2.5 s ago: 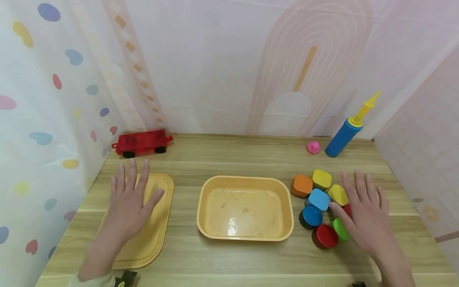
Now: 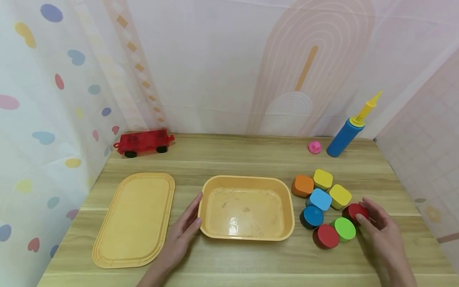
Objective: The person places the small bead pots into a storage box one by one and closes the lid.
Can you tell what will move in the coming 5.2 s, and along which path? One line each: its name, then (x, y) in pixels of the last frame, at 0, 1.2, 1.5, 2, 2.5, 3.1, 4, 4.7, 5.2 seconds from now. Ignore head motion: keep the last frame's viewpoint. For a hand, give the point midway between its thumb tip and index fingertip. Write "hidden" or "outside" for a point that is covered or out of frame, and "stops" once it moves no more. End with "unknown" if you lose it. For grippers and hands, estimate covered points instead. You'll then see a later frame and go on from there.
round red bead pot: (356, 214) (366, 212) (367, 206) (337, 196) (288, 193) (247, 199) (229, 199) (220, 192) (218, 192)
left hand: (193, 204) (200, 214) stops
right hand: (345, 205) (354, 207) (357, 204) (327, 192) (277, 191) (237, 198) (219, 199) (216, 193) (215, 193)

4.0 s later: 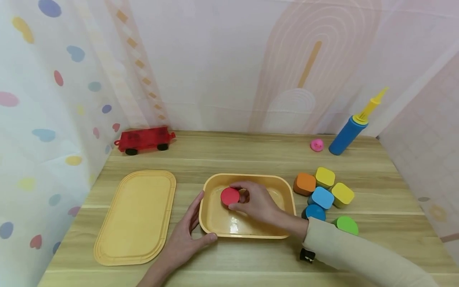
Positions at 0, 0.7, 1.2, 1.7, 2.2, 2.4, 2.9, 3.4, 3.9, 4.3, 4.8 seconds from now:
round red bead pot: (230, 198) (221, 191) stops
right hand: (220, 197) (217, 192) (216, 191) (218, 192) (239, 195) (251, 195) (274, 195) (311, 195) (335, 203) (334, 210) (331, 219)

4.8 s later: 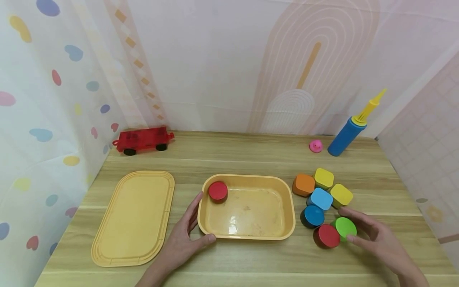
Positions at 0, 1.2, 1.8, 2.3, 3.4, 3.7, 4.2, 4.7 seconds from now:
round green bead pot: (345, 228) (349, 226) (357, 217) (348, 207) (291, 198) (282, 198) (264, 198) (252, 197)
right hand: (330, 219) (339, 222) (347, 214) (338, 204) (281, 196) (272, 196) (253, 195) (241, 196)

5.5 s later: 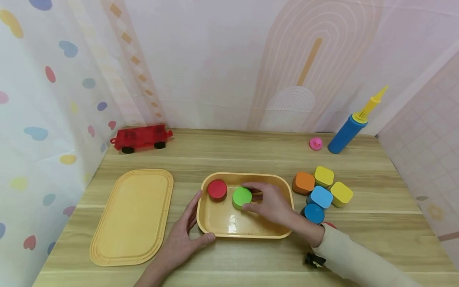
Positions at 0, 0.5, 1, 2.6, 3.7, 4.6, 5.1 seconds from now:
round green bead pot: (242, 198) (241, 194) (236, 190) stops
right hand: (232, 196) (233, 193) (229, 190) (259, 195) (299, 202) (316, 220) (312, 228)

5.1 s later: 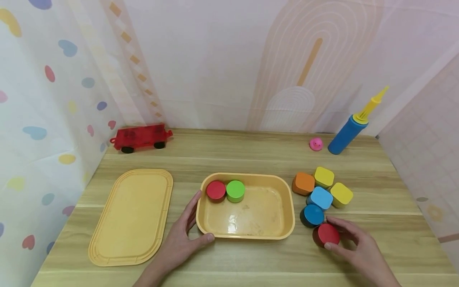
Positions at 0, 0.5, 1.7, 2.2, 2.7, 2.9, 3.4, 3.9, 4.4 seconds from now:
round red bead pot: (326, 234) (326, 236) (332, 218) (313, 207) (291, 201) (281, 200) (263, 197) (258, 195) (255, 193)
right hand: (312, 228) (313, 232) (319, 213) (303, 202) (279, 198) (270, 198) (252, 197) (246, 194) (244, 192)

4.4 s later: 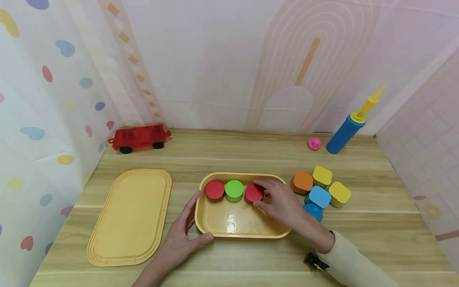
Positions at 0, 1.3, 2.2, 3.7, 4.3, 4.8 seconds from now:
right hand: (243, 192) (245, 189) (259, 192) (307, 208) (302, 214) (300, 216)

